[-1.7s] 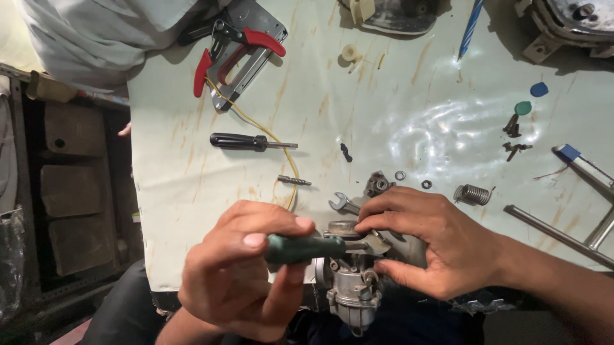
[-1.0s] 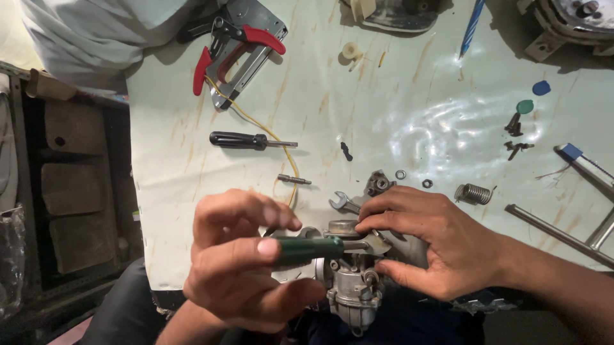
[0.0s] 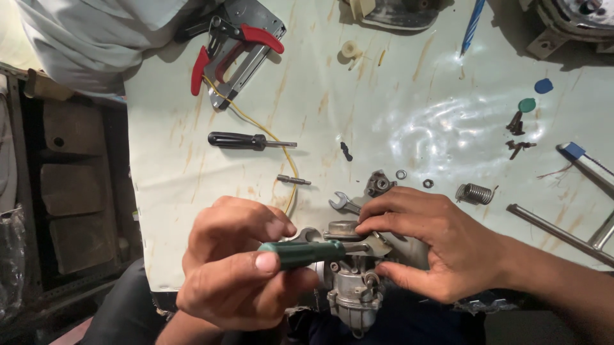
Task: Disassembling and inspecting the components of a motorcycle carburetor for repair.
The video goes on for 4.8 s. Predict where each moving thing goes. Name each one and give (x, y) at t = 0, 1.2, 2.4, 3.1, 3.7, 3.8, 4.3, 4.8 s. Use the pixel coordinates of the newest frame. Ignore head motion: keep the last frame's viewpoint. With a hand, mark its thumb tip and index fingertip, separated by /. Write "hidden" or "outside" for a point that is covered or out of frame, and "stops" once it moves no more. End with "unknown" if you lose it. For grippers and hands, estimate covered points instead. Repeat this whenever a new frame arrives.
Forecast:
green-handled screwdriver: (313, 252) (325, 261) (327, 258) (331, 256) (327, 256) (327, 255) (319, 230) (267, 137)
left hand: (305, 263)/(268, 245) (315, 289)/(284, 267) (326, 278)/(277, 268) (322, 271)/(289, 253) (317, 271)/(284, 251) (320, 272)/(289, 249) (302, 240)/(260, 206) (219, 108)/(200, 76)

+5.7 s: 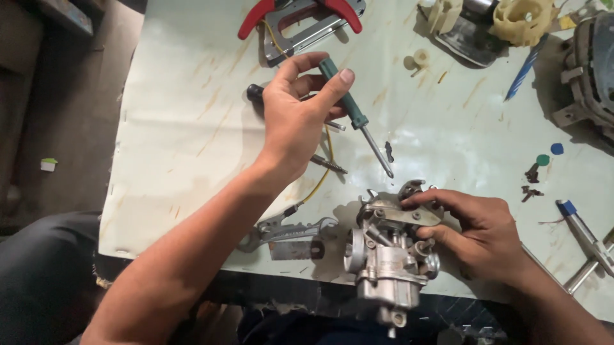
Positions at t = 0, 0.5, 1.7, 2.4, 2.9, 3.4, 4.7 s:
green-handled screwdriver: (355, 115) (359, 117) (343, 108) (279, 109) (328, 136) (340, 145) (344, 154)
left hand: (347, 75)/(329, 56) (355, 75)/(331, 57) (329, 62)/(321, 44) (291, 65)/(308, 46) (355, 142)/(357, 141) (372, 159)/(363, 152) (376, 170)/(365, 160)
right hand: (421, 229)/(412, 199) (420, 234)/(414, 203) (440, 251)/(435, 218) (466, 192)/(465, 178) (500, 180)/(495, 171) (470, 206)/(470, 197) (489, 190)/(482, 172)

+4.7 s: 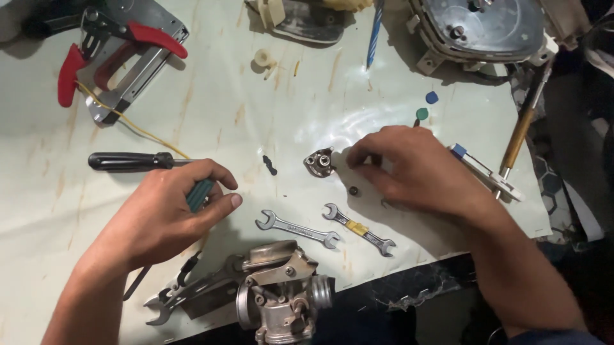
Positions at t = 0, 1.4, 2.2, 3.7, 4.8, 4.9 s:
green-handled screwdriver: (197, 197) (181, 182) hidden outside outside (257, 341)
metal carburetor body: (281, 299) (281, 299) (277, 288) outside (297, 318) (296, 306)
black-handled wire stripper: (197, 290) (197, 290) (197, 290) (97, 313) outside outside
left hand: (237, 201)/(230, 190) (222, 182)/(215, 179) outside/(251, 227) outside outside/(254, 294) outside/(253, 280)
right hand: (364, 169)/(350, 155) (543, 39)/(574, 24) (458, 108)/(472, 89) (177, 293)/(175, 270) (344, 230)/(341, 210) (337, 262)/(330, 227)

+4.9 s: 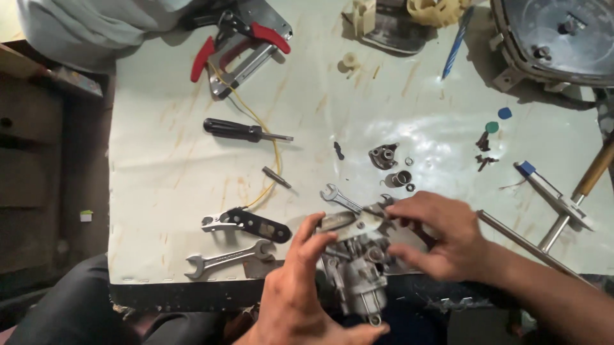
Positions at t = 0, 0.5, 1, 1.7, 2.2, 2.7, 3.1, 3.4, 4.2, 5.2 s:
green-handled screwdriver: (319, 283) (315, 262) (206, 207) (260, 181) (311, 234) (310, 237) (308, 233) (296, 231) (293, 212) (293, 213)
metal carburetor body: (355, 264) (357, 253) (358, 259) (366, 269) (370, 267) (369, 267) (366, 266) (366, 266) (361, 265) (361, 267)
coiled metal spring: (399, 178) (399, 178) (399, 178) (399, 178) (399, 178) (399, 178) (399, 178) (399, 178) (429, 207) (388, 259)
left hand: (381, 322)/(325, 231) (367, 329)/(311, 201) (232, 183)/(255, 184) (277, 147)/(284, 176) (333, 255)/(331, 239) (329, 256)/(325, 240) (333, 256)/(329, 240) (332, 250)/(323, 238) (329, 226)/(322, 218) (326, 227)/(320, 218)
right hand: (393, 241)/(393, 208) (387, 263)/(383, 227) (384, 274)/(379, 234) (404, 242)/(405, 226) (397, 231)/(385, 215) (403, 237)/(392, 214) (498, 164)/(491, 154) (423, 198)/(422, 163) (434, 222)/(420, 195) (404, 291)/(393, 239)

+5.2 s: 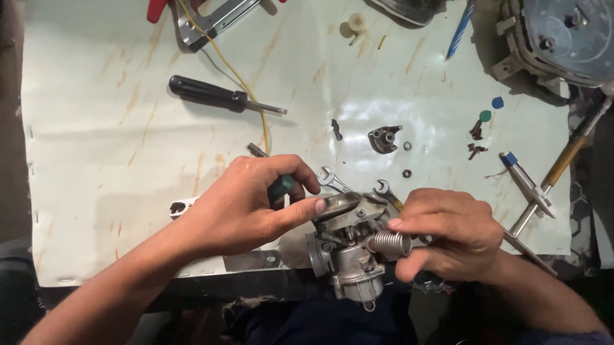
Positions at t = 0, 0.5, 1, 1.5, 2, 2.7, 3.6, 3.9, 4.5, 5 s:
green-handled screwdriver: (279, 190) (280, 190) (280, 189) (277, 213) hidden hidden (259, 173) (273, 172) (282, 174) (271, 192)
metal carburetor body: (351, 249) (350, 248) (352, 248) (354, 248) (361, 251) (364, 258) (357, 253) stops
coiled metal spring: (390, 242) (380, 245) (381, 249) (371, 245) (370, 246) (379, 250) (377, 244) stops
metal throttle cam: (384, 139) (384, 139) (384, 139) (384, 139) (384, 139) (384, 139) (393, 139) (400, 150) (436, 187) (406, 225)
left hand: (320, 207)/(308, 196) (323, 208)/(311, 194) (325, 209)/(311, 195) (325, 230)/(318, 205) (364, 271)/(364, 231) (355, 262)/(375, 244) (251, 163)/(264, 104) (276, 143)/(262, 90) (308, 162)/(307, 132) (328, 207)/(330, 187)
right hand: (407, 278)/(396, 222) (382, 268)/(376, 225) (379, 264)/(386, 235) (390, 246)/(386, 235) (402, 254)/(395, 244) (402, 272)/(396, 262) (396, 166)/(403, 115) (402, 169)/(409, 123) (464, 201)/(439, 176) (419, 245)/(416, 207)

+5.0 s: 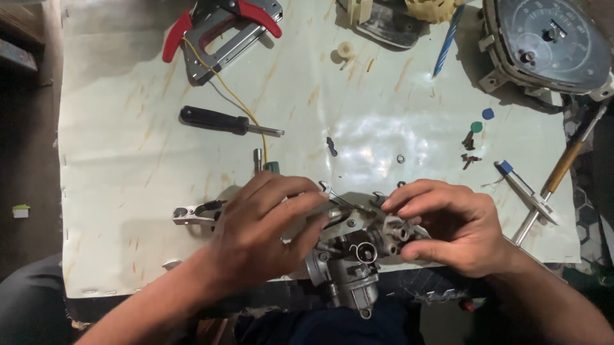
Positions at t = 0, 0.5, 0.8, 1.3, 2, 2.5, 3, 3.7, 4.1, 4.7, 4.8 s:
metal carburetor body: (346, 262) (348, 266) (348, 268) (341, 255) (344, 249) (338, 260) (340, 260) (345, 262) (343, 265) (339, 268) (337, 269)
metal throttle cam: (397, 233) (386, 251) (386, 251) (397, 275) (368, 267) (367, 259) (365, 258) (361, 257) (361, 258) (353, 262) (348, 261)
left hand: (321, 218)/(320, 199) (340, 263)/(334, 226) (344, 268)/(343, 233) (364, 286)/(373, 259) (368, 304)/(349, 278) (355, 288)/(336, 234) (355, 284)/(344, 233) (356, 283)/(351, 234) (355, 286)/(351, 235) (354, 290)/(350, 238) (352, 291)/(347, 238)
right hand: (411, 252)/(405, 216) (404, 269)/(396, 238) (405, 263)/(397, 239) (424, 286)/(400, 259) (385, 285)/(380, 244) (380, 274)/(372, 227) (381, 279)/(377, 232) (379, 286)/(372, 243) (381, 288)/(372, 251) (378, 295)/(372, 258) (369, 294)/(367, 258)

